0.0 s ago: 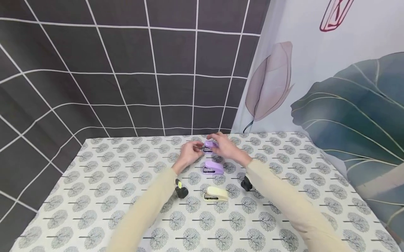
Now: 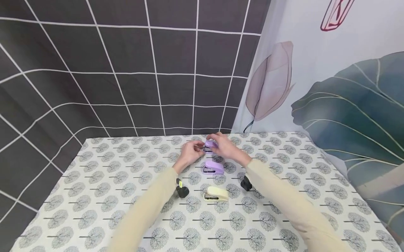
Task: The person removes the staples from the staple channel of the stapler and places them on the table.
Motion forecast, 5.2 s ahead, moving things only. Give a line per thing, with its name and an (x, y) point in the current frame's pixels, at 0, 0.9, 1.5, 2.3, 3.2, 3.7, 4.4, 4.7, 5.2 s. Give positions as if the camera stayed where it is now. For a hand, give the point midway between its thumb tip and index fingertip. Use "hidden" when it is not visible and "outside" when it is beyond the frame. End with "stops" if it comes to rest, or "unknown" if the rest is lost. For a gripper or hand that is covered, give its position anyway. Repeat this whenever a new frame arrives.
purple mini stapler: (210, 146) (210, 146) (214, 148) (217, 149) (219, 149) (213, 150) (209, 151) stops
right hand: (211, 144) (211, 144) (220, 141) (230, 143) (236, 145) (221, 145) (213, 152) stops

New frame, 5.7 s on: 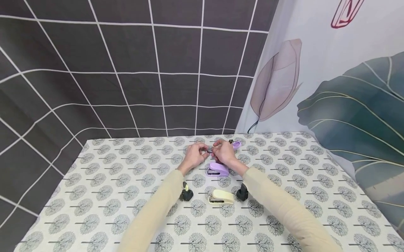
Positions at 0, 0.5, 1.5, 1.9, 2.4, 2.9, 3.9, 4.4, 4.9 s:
purple mini stapler: (211, 151) (213, 151) (224, 150) stops
strip of silver staples: hidden hidden (249, 140) (248, 147) (246, 150) (246, 151) (246, 152) hidden hidden
left hand: (211, 152) (212, 152) (211, 153) (212, 153) (212, 153) (212, 153) (211, 153) (204, 161) (213, 173)
right hand: (216, 149) (218, 146) (248, 138) (251, 146) (251, 150) (251, 151) (253, 152) (247, 156) (224, 166)

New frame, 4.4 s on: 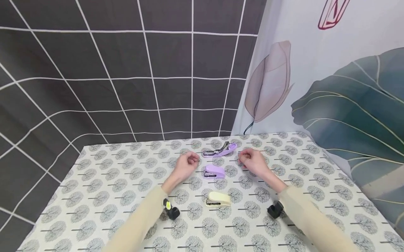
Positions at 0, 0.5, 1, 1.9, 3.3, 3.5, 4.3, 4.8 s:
left hand: (200, 163) (209, 175) stops
right hand: (242, 157) (219, 168) (212, 170) (212, 170) (229, 167) (230, 167) (234, 167) (236, 169)

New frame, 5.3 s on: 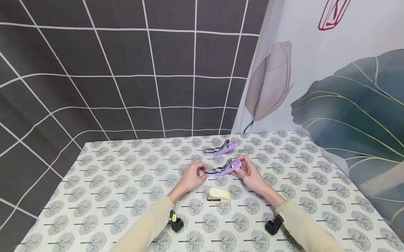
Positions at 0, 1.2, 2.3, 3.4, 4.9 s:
purple mini stapler: (222, 170) (214, 172) (210, 172) stops
right hand: (239, 167) (223, 171) (214, 174) stops

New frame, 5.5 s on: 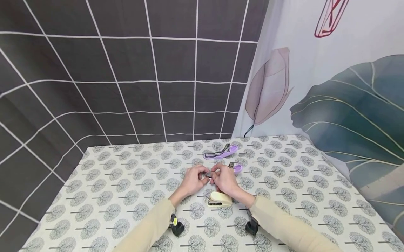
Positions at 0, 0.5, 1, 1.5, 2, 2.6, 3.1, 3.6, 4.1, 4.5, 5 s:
purple mini stapler: (211, 176) (213, 176) (223, 174) stops
strip of silver staples: hidden (216, 167) (240, 158) (254, 160) (250, 172) (249, 174) stops
left hand: (212, 177) (211, 177) (210, 178) (211, 178) (211, 177) (211, 178) (211, 178) (211, 178) (211, 178) (210, 178) (203, 189)
right hand: (214, 174) (218, 168) (236, 159) (253, 160) (255, 172) (252, 176) (253, 178) (253, 178) (255, 170) (251, 171) (235, 187)

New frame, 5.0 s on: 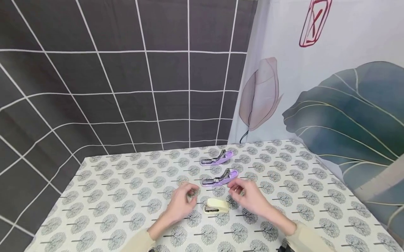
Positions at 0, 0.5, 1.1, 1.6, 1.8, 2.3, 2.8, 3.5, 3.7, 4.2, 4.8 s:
cream mini stapler: (217, 206) (214, 206) (214, 205) (215, 205) (215, 206) (218, 206) (220, 207) (223, 206) (224, 206) stops
left hand: (200, 195) (211, 211) stops
right hand: (232, 192) (216, 206) (213, 205) (218, 204) (220, 204) (228, 202) (231, 202) (238, 202) (240, 203) (243, 205) (245, 194)

